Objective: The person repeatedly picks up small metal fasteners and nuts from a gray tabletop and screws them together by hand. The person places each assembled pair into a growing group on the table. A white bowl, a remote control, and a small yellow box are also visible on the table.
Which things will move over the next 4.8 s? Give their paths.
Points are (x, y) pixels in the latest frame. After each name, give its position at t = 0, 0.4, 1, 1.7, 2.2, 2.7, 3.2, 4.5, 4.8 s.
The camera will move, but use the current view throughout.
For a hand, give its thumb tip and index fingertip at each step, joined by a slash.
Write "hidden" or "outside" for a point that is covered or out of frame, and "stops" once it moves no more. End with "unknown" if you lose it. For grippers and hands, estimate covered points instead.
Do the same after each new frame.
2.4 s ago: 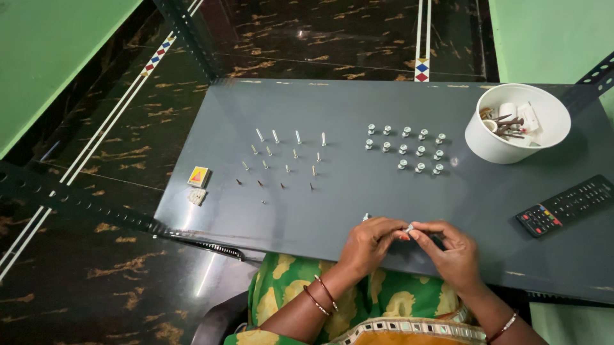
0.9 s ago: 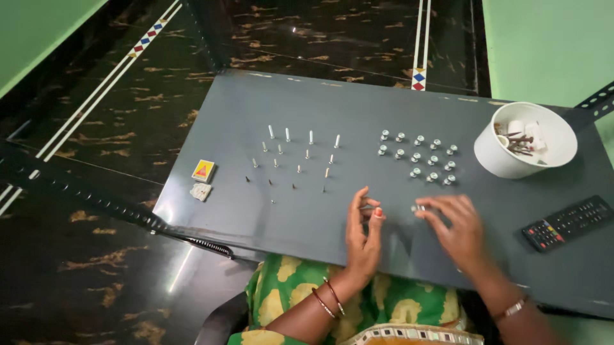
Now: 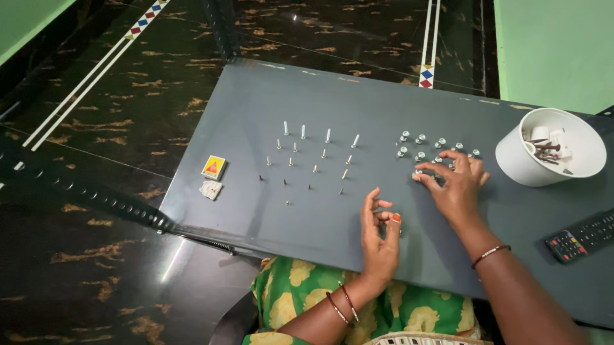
silver bolt with nut: (400, 230) (400, 230) (400, 230) (422, 237) (436, 242) stops
left hand: (396, 219)/(377, 190) (396, 219)/(376, 190) (396, 218)/(376, 191) (424, 233)/(429, 218) (434, 246)/(447, 235) (439, 241)/(445, 230) (436, 241)/(446, 230) (435, 241)/(441, 233) (442, 244)/(450, 231)
right hand: (415, 179)/(419, 169) (413, 182)/(422, 167) (438, 187)/(440, 179) (430, 241)/(433, 225) (443, 247)/(432, 240) (440, 241)/(430, 236) (442, 241)/(430, 235) stops

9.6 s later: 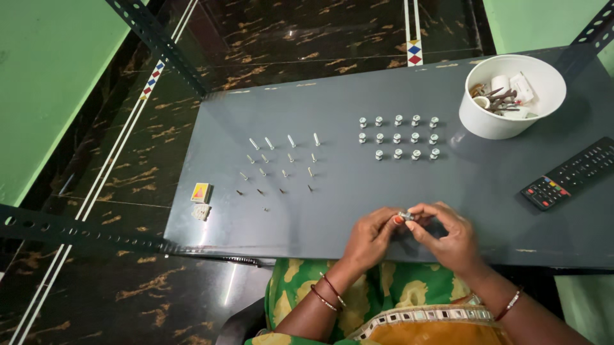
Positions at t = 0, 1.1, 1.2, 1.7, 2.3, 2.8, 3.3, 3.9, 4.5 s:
silver bolt with nut: (406, 217) (405, 213) (404, 213) (404, 213) (401, 212) (388, 197) (349, 157) stops
left hand: (400, 219)/(404, 215) (397, 216)/(401, 208) (396, 215)/(402, 209) (394, 215)/(400, 210) (394, 210)/(400, 209) (362, 198)/(374, 194) (357, 196)/(372, 212) (359, 195)/(373, 211) (362, 199)/(376, 212)
right hand: (411, 225)/(413, 210) (411, 223)/(411, 208) (410, 223)/(411, 208) (405, 226)/(408, 206) (411, 222)/(414, 207) (402, 207)/(402, 191) (359, 162)/(358, 151) (358, 158)/(359, 145) (440, 177)/(443, 162)

